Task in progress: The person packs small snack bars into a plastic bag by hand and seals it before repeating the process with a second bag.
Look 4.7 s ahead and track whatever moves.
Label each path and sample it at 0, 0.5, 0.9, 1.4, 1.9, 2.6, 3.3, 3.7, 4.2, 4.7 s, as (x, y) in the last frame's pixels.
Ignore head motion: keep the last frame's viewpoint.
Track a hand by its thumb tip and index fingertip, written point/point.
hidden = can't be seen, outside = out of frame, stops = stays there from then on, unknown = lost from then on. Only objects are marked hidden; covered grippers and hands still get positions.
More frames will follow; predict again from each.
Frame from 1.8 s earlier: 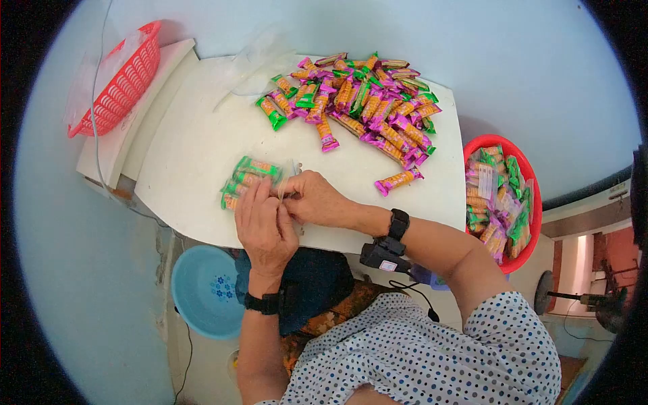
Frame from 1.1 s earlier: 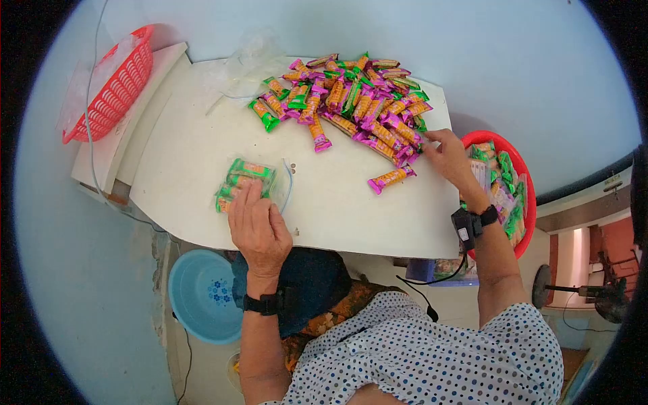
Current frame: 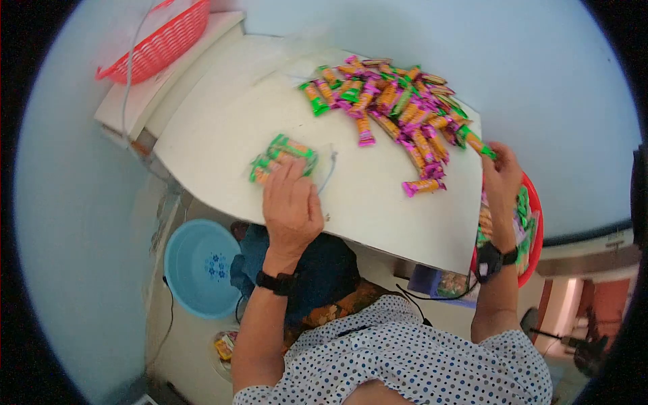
clear zip bag of green snack bars: (290, 162) (282, 162) (278, 164) (276, 162) (277, 161) (277, 159) (280, 160) (280, 161) (278, 160) (274, 159)
green-wrapped snack bar: (476, 143) (339, 177) (307, 175) hidden hidden hidden hidden hidden hidden hidden
green-wrapped snack bar: (351, 90) (351, 90) (351, 90) (351, 90) (351, 90) (353, 117) (355, 158) (331, 172) (314, 163) (295, 156)
right hand: (484, 157)/(490, 145) (360, 186)/(357, 173) (320, 183)/(319, 172) (311, 176)/(298, 167) (328, 150)/(323, 152) (347, 96)/(350, 94) (379, 148)/(368, 150) (349, 164)/(339, 166) (336, 163)/(322, 162) (313, 162)/(300, 162)

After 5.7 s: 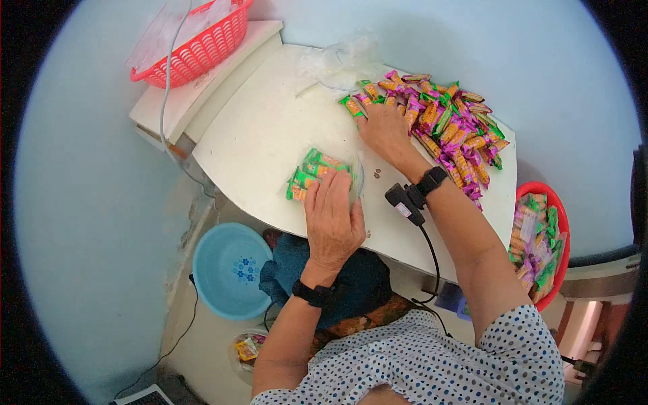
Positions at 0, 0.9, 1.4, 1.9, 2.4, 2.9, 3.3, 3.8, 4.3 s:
clear zip bag of green snack bars: (323, 174) (325, 172) (327, 171) (329, 172) (339, 176) (349, 183) (346, 183) (349, 185) (350, 187)
green-wrapped snack bar: (355, 109) (398, 178) (375, 175) (363, 169) hidden hidden hidden hidden hidden
left hand: (355, 202)/(347, 175) (351, 177)/(350, 164) (355, 177)/(355, 161) (368, 188)/(370, 171) (383, 199)/(385, 180) (373, 234)/(369, 212) (372, 224)/(359, 203) (369, 231)/(363, 215) (348, 233)/(354, 222)
right hand: (360, 119)/(369, 114) (415, 183)/(418, 179) (392, 180)/(387, 177) (380, 173)/(380, 168) (383, 176)/(384, 166) (386, 171)/(387, 164) (384, 173)/(387, 163) (396, 172)/(387, 162) (390, 183)/(380, 172)

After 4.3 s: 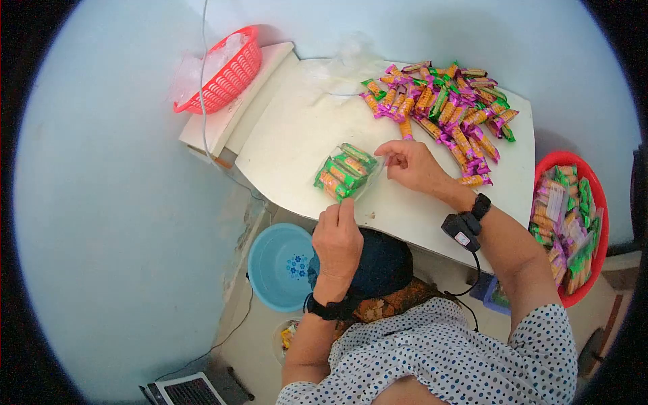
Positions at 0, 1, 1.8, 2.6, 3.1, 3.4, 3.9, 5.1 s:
clear zip bag of green snack bars: (347, 173) (301, 279) (323, 281) (335, 296) (334, 299) (333, 301) (322, 295) (325, 288)
left hand: (347, 212)/(350, 202) (277, 294)/(264, 279) (314, 287)/(315, 278) (334, 295)/(334, 286) (333, 296)/(333, 289) (332, 293)/(331, 287) (321, 291)/(319, 286) (300, 298)/(295, 285)
right hand: (388, 167)/(378, 158) (313, 239)/(313, 244) (314, 263)/(315, 259) (326, 293)/(309, 295) (321, 294)/(318, 292) (321, 297)/(319, 291) (317, 293)/(316, 286) (333, 276)/(338, 270)

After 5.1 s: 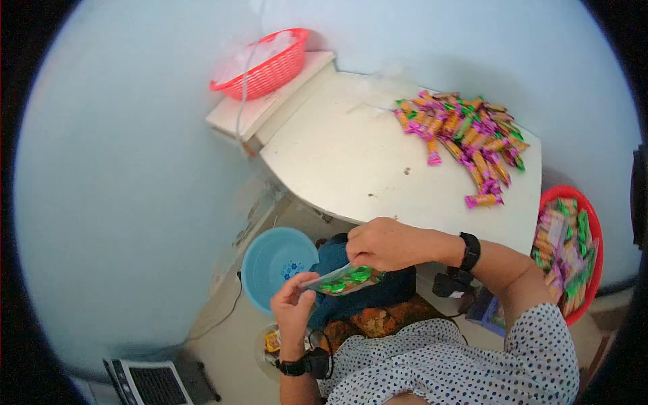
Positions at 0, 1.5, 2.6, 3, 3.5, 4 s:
clear zip bag of green snack bars: (344, 279) (354, 284) (353, 286) (352, 284) (345, 283) (356, 287)
left hand: (315, 288)/(311, 275) (349, 285)/(342, 278) (345, 278)/(340, 276) (342, 283)/(335, 278) (321, 300)/(315, 296) (340, 292)/(335, 286)
right hand: (358, 265)/(362, 261) (358, 273)/(360, 266) (350, 275)/(350, 272) (351, 272)/(348, 269) (352, 265)/(351, 262) (363, 278)/(362, 273)

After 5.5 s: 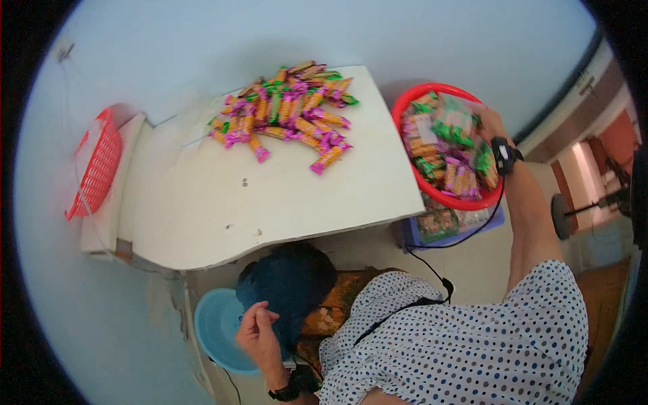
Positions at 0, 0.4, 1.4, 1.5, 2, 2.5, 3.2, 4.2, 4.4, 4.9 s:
clear zip bag with white label: (188, 124) (188, 124) (188, 124) (188, 124) (188, 121) (179, 121) (207, 195) (203, 234) (214, 242) (211, 248)
left hand: (259, 308)/(265, 304) (258, 303)/(262, 300) (183, 226)/(185, 227) (184, 227)/(184, 227) (182, 228)/(182, 229) (182, 229)/(181, 229) (168, 225)/(192, 228) (203, 274)/(198, 267) (211, 277)/(203, 268) (200, 281)/(195, 271)
right hand: (473, 102)/(469, 105) (462, 103)/(468, 90) (222, 138)/(213, 131) (210, 156)/(200, 149) (200, 151)/(194, 136) (191, 145)/(190, 134) (226, 193)/(211, 179) (219, 204)/(206, 200) (221, 216)/(222, 219) (220, 224)/(211, 229)

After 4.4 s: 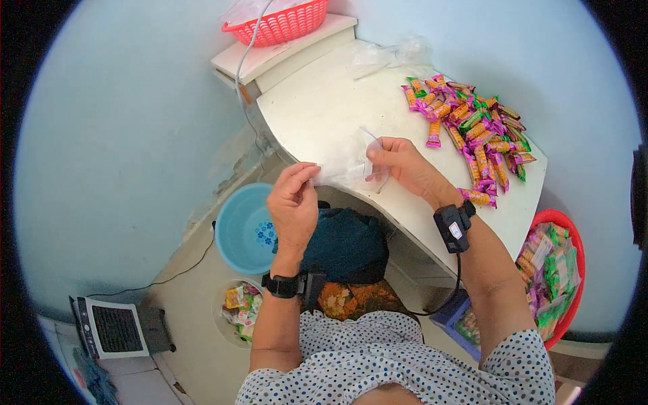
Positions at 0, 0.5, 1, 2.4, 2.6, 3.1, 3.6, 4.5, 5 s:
clear zip bag with white label: (349, 162) (345, 163) (342, 171) (344, 155) (341, 161) (352, 153) (356, 135) (369, 122) (367, 118)
left hand: (312, 181)/(316, 169) (303, 175)/(304, 164) (319, 183)/(318, 170) (300, 170)/(312, 172) (305, 154)/(315, 158) (312, 134)/(315, 136) (324, 118)/(317, 121) (380, 152)/(378, 137) (380, 142)/(376, 140)
right hand: (370, 151)/(366, 153) (368, 156)/(355, 151) (367, 170)/(366, 176) (377, 149)/(365, 143) (369, 158)/(358, 157) (380, 143)/(369, 133) (383, 137)/(386, 138) (388, 133)/(380, 137) (424, 144)/(433, 136)

